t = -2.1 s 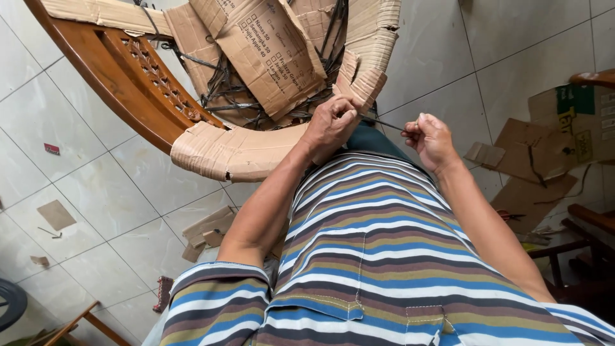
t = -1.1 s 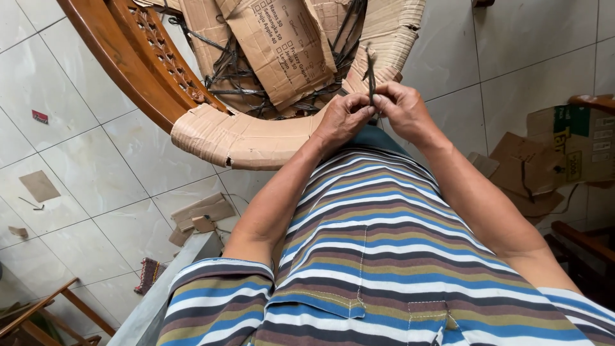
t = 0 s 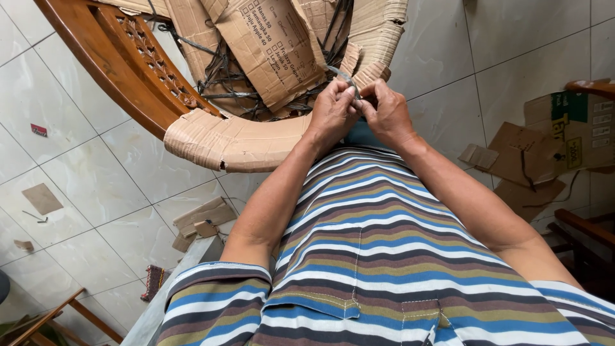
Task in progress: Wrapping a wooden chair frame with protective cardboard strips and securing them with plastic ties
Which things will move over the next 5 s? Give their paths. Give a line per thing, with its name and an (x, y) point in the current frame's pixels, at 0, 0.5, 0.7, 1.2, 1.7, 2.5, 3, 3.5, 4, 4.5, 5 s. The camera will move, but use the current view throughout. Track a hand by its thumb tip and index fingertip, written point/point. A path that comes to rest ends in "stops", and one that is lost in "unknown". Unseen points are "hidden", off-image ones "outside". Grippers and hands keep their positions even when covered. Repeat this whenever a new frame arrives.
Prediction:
black plastic tie: (352, 88) (349, 93) (349, 93) (358, 97) (362, 98) (353, 103) stops
printed folded cardboard strip: (271, 46) (271, 46) (271, 46) (271, 46) (271, 46) (271, 46) (271, 46) (271, 46) (246, 14) (124, 65) (137, 85)
left hand: (354, 88)/(355, 89) (354, 108)/(344, 88) (353, 108)/(346, 87) (353, 108)/(356, 105) (360, 109)/(351, 113) (256, 146)/(245, 141) (152, 105)/(113, 104) (144, 105)/(117, 105) (144, 104)/(123, 108) (60, 73)/(97, 77) (38, 17)/(65, 19)
right hand: (359, 101)/(362, 93) (360, 101)/(353, 99) (360, 106)/(361, 106) (361, 108)/(358, 109) (363, 102)/(366, 104) (426, 110)/(424, 112) (301, 90)/(308, 80) (298, 54)/(316, 24) (279, 19)/(278, 4) (133, 117)/(107, 90) (127, 157)/(106, 135)

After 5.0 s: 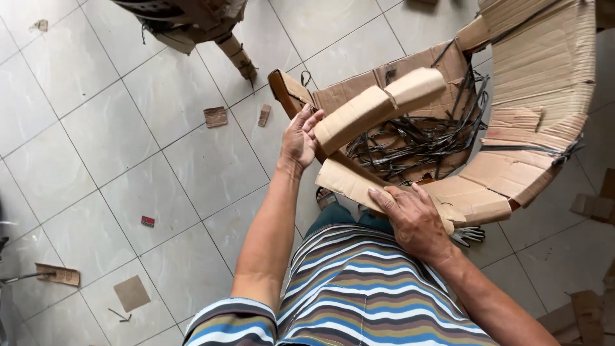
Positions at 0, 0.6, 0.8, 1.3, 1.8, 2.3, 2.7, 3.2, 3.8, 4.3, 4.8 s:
printed folded cardboard strip: (334, 156) (338, 159) (337, 150) (339, 149) (337, 154) (336, 159) (342, 163) (344, 164) (344, 187) (342, 183) (347, 182)
left hand: (309, 106)/(310, 108) (337, 136)/(335, 134) (299, 142)/(299, 138) (305, 148)/(307, 152) (284, 95)/(258, 74) (295, 86)/(280, 74) (311, 123)/(317, 107) (326, 172)/(334, 152) (332, 128)/(331, 107) (317, 111)/(305, 109) (325, 108)/(316, 107)
right hand: (385, 210)/(371, 190) (390, 218)/(374, 198) (384, 219)/(370, 199) (371, 211)/(382, 185) (374, 214)/(388, 189) (383, 221)/(395, 197) (404, 198)/(409, 201) (408, 172)/(412, 162) (325, 121)/(326, 125) (310, 95)/(320, 92) (325, 102)/(333, 105)

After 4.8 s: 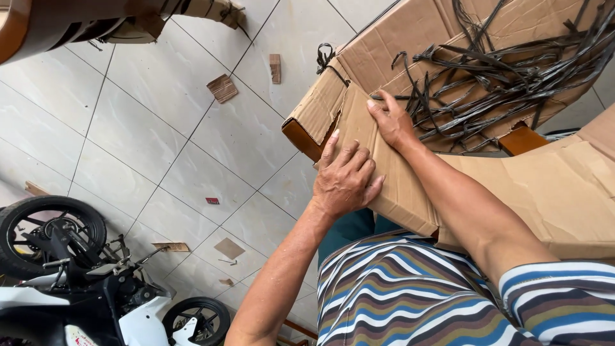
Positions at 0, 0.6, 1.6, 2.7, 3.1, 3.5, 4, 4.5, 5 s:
printed folded cardboard strip: (418, 197) (416, 192) (396, 188) (408, 198) (405, 180) (410, 175) (416, 196) (408, 200) (399, 212)
black plastic tie: hidden hidden hidden hidden hidden (411, 72) (547, 142) (392, 245) (374, 229)
left hand: (384, 174)/(369, 166) (388, 166)/(377, 157) (333, 128)/(299, 107) (411, 202)/(395, 173) (395, 195)/(379, 178) (399, 191)/(381, 177) (415, 194)/(405, 141) (386, 198)/(391, 187) (385, 189)/(386, 181)
right hand: (369, 104)/(378, 91) (374, 81)/(370, 95) (360, 87)/(355, 97) (339, 97)/(345, 94) (371, 97)/(380, 91) (412, 82)/(417, 82) (568, 117)/(543, 134) (458, 310)/(432, 315) (406, 309)/(394, 310)

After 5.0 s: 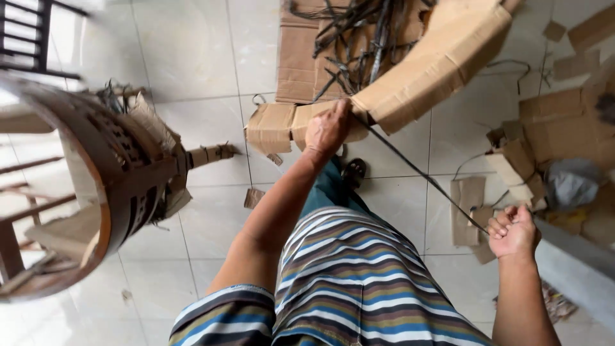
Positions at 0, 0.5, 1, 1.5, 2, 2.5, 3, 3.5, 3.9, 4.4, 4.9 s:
printed folded cardboard strip: (361, 108) (368, 114) (377, 120) (351, 120) (342, 108) (323, 80) (324, 101) (345, 114) (361, 111) (357, 105) (358, 101)
black plastic tie: (413, 167) (430, 189) (500, 278) (393, 203) (338, 172) (295, 147) (308, 119) (313, 144) (301, 203) (318, 101) (313, 119)
left hand: (348, 112)/(346, 108) (348, 112)/(345, 111) (342, 113)/(343, 113) (323, 104)/(312, 107) (321, 135)/(313, 130) (296, 110)/(290, 105) (298, 91)/(293, 89) (301, 92)/(301, 93) (306, 92)/(305, 94) (311, 99)/(314, 103) (319, 119)/(320, 120)
right hand: (522, 202)/(510, 212) (549, 244)/(540, 247) (560, 264)/(560, 263) (367, 200)/(363, 204) (313, 169)/(311, 167) (296, 114)/(294, 111) (294, 107)/(288, 104) (332, 146)/(321, 143) (315, 121)/(341, 128) (311, 122)/(335, 130) (313, 118)/(313, 119)

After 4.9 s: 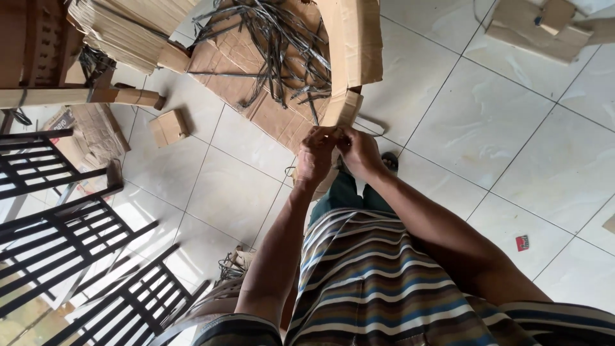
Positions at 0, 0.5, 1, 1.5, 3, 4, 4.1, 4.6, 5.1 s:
left hand: (339, 131)/(340, 131) (335, 136)/(340, 128) (340, 134)/(338, 133) (341, 135)/(344, 134) (329, 116)/(333, 124) (334, 144)/(330, 148) (330, 139)/(330, 152) (333, 143)/(333, 138) (325, 147)/(329, 145)
right hand: (335, 136)/(336, 136) (338, 133)/(340, 139) (347, 134)/(344, 127) (331, 126)/(324, 120) (338, 136)/(339, 132) (337, 135)/(334, 137) (336, 136)/(335, 137) (344, 133)/(345, 134) (335, 139)/(337, 141)

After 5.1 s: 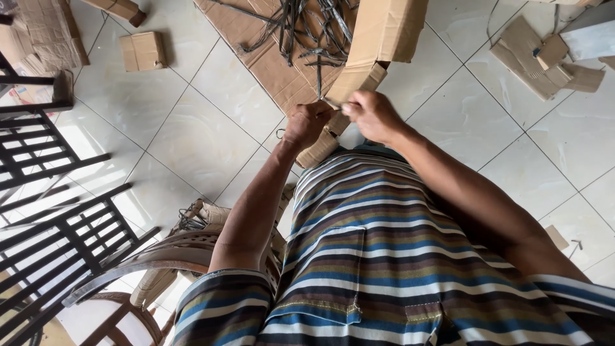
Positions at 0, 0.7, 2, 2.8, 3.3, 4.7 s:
black plastic tie: (334, 106) (341, 111) (343, 109) (341, 103) (336, 99) (346, 111)
left hand: (331, 115)/(335, 114) (331, 111)/(334, 112) (349, 119)/(348, 113) (346, 105)/(342, 110) (341, 100)/(340, 101) (339, 112)/(338, 105)
right hand: (348, 108)/(349, 112) (362, 120)/(367, 128) (350, 99)/(356, 108) (352, 105)/(349, 104) (345, 108)/(346, 108) (346, 108)/(345, 109)

